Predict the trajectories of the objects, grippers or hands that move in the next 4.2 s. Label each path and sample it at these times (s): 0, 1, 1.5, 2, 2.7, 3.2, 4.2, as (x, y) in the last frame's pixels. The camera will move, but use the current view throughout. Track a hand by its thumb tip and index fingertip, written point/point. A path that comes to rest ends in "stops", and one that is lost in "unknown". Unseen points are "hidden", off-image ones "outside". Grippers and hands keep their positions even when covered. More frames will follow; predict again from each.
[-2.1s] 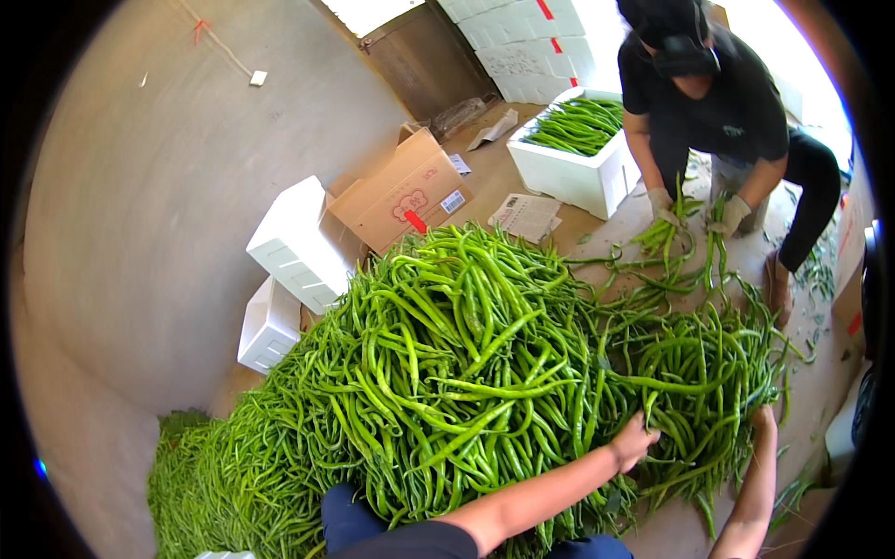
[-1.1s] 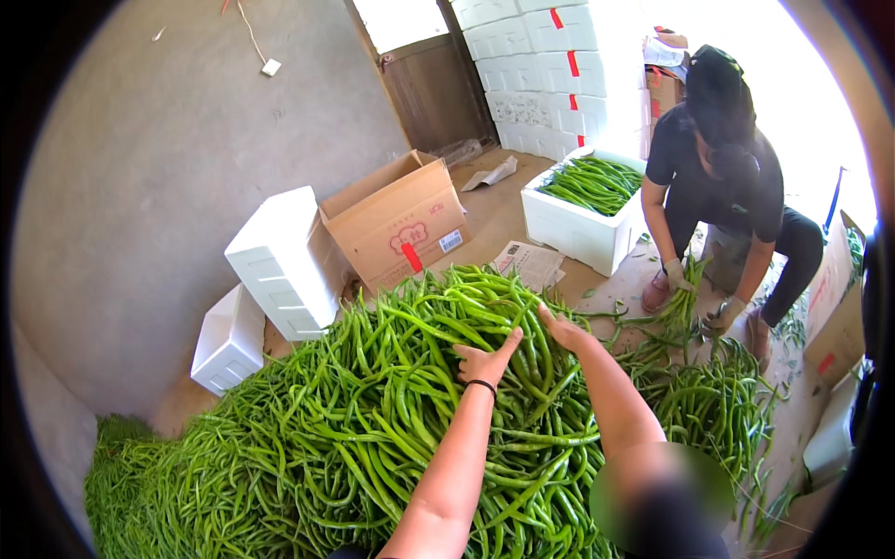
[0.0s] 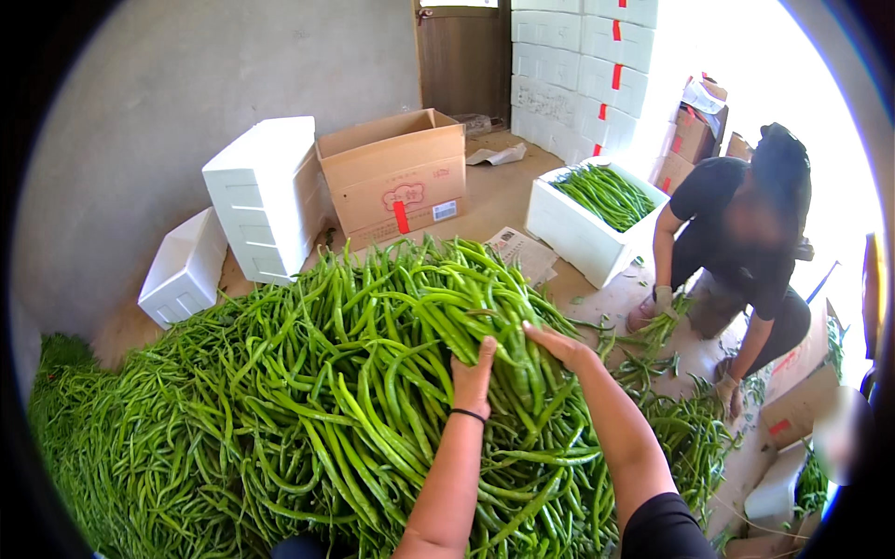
large armful of green peppers: (492, 333) (664, 325) (701, 440) (660, 442) (668, 457) stops
left hand: (489, 340)/(471, 337) (650, 374)/(656, 336) (691, 456)/(688, 436) (628, 472)/(614, 462) (624, 558)/(627, 527) (429, 475)/(416, 434) outside
right hand: (522, 325)/(530, 328) (724, 365)/(707, 313) (723, 458)/(727, 430) (648, 487)/(692, 453) (669, 474)/(691, 438) (429, 395)/(458, 351) (495, 352)/(480, 323)

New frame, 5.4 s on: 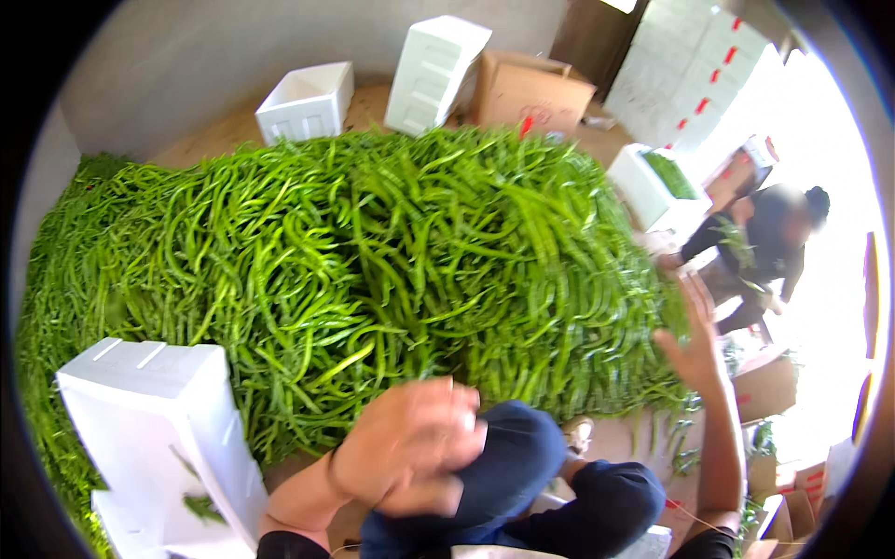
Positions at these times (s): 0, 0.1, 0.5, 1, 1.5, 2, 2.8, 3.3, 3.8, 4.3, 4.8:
bunch of long green peppers: hidden hidden hidden hidden hidden hidden (353, 408) (342, 442) (321, 422) (273, 483) (276, 482)
left hand: (462, 486)/(469, 443) outside unknown
right hand: (661, 332)/(681, 273) (663, 350)/(689, 288) (665, 367)/(694, 306) (604, 277)/(612, 233) (511, 205)/(519, 203) (518, 184)/(524, 178) (309, 348)/(313, 364) (319, 412)/(320, 411) (341, 305)/(332, 316) (303, 428)/(306, 432) (303, 424)/(304, 437)

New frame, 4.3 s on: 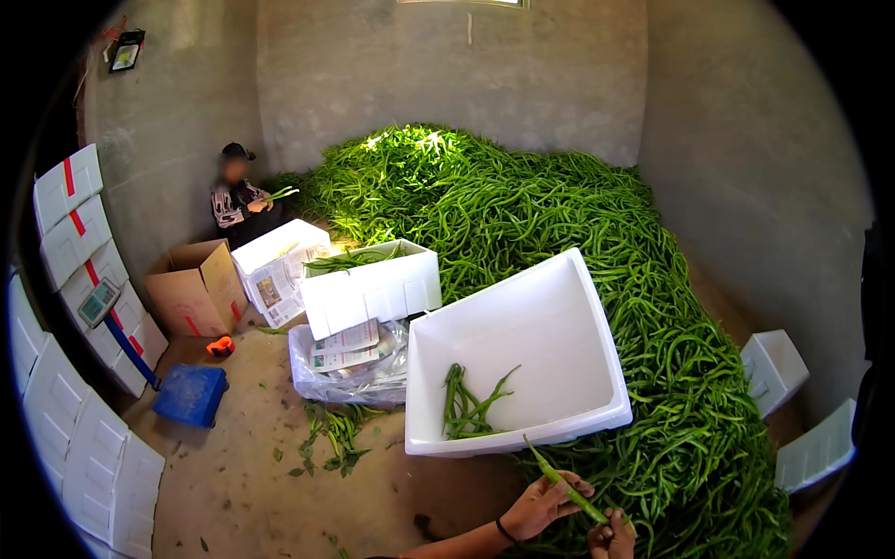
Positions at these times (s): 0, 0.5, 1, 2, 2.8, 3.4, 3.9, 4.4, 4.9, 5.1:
bunch of long green peppers: (571, 492) (567, 493) (348, 314) outside outside outside outside outside outside outside
left hand: (562, 484)/(576, 480) (555, 485)/(566, 481) (337, 283)/(336, 279) (735, 551)/outside outside outside (737, 554)/(740, 557) (737, 547)/(743, 544) (740, 549)/(749, 547) (741, 552)/(749, 550)
right hand: (617, 511)/(615, 514) (617, 510)/(604, 512) (683, 507)/(671, 501) unknown

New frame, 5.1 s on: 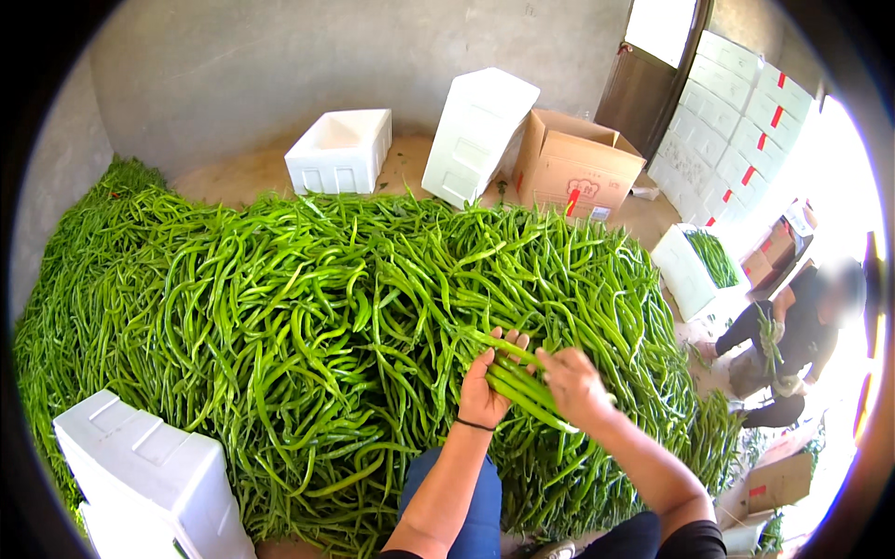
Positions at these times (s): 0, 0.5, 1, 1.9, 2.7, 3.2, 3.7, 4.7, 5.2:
bunch of long green peppers: (520, 386) (524, 382) (517, 392) (514, 415) (516, 409) (529, 416) (531, 413) (543, 427) (551, 465)
left hand: (490, 353)/(498, 333) (496, 350)/(504, 329) (489, 357)/(500, 340) (510, 372)/(510, 367) (511, 364)/(509, 365) (532, 373)/(533, 374) (522, 370)/(525, 371) (548, 382)/(544, 380) (562, 429)/(556, 424)
right hand: (554, 375)/(546, 351) (544, 390)/(558, 389) (538, 401)/(540, 397) (536, 409)/(544, 422) (599, 360)/(611, 347) (645, 341)/(653, 325) (595, 360)/(593, 354) (636, 299)/(643, 298) (636, 338)/(657, 333)

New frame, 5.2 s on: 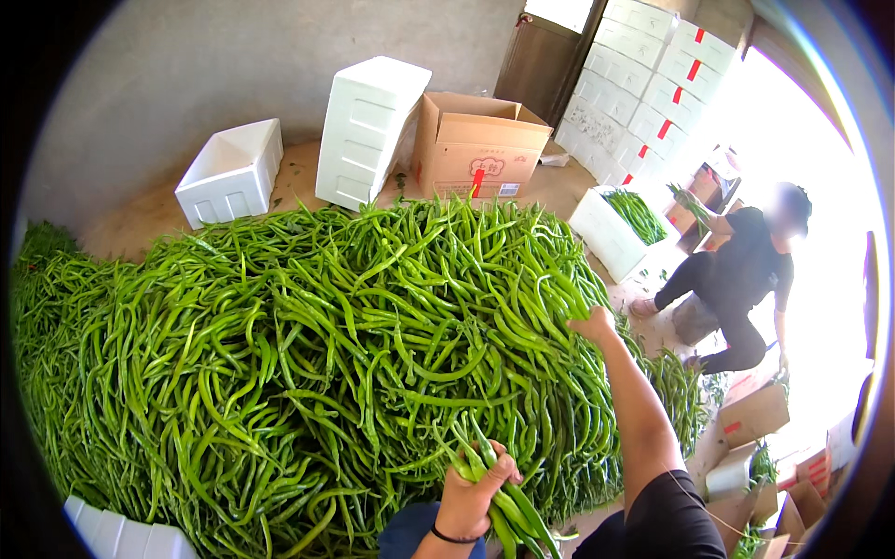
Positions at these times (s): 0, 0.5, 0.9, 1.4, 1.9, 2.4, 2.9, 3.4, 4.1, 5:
bunch of long green peppers: (506, 498) outside outside hidden outside hidden outside outside outside outside
pair of long green peppers: hidden (634, 341) outside outside outside hidden hidden hidden hidden hidden
left hand: (508, 459)/(501, 452) outside/(499, 557) outside unknown
right hand: (571, 320)/(593, 310) (626, 328)/(616, 326) (514, 557)/(487, 555) outside outside outside outside outside outside outside

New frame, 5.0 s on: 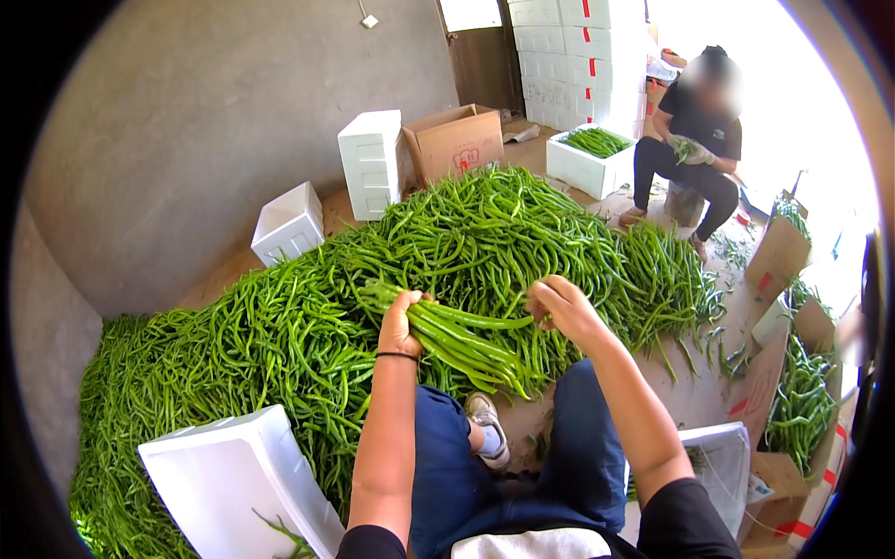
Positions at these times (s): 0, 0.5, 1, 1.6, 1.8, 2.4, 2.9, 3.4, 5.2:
bunch of long green peppers: (454, 342) (452, 335) (457, 359) (478, 371) (488, 388) (463, 393) (661, 517) (641, 500) hidden
single long green pepper: (478, 320) (464, 322) (561, 287) (533, 360) (349, 418) hidden hidden hidden hidden
left hand: (415, 294)/(417, 296) (428, 294)/(416, 292) (440, 309)/(434, 299) (440, 344)/(447, 344) (453, 357)/(450, 355) (482, 385)/(449, 331) (548, 419)/(552, 398) (539, 415)/(537, 402) (428, 511)/(436, 520)
right hand: (538, 286)/(528, 298) (504, 343)/(494, 325) (563, 262)/(544, 269) (554, 357)/(540, 351) (352, 416)/(343, 414) (477, 420)/(495, 358) (654, 507)/(655, 510) (632, 502)/(644, 513) (498, 455)/(499, 443)

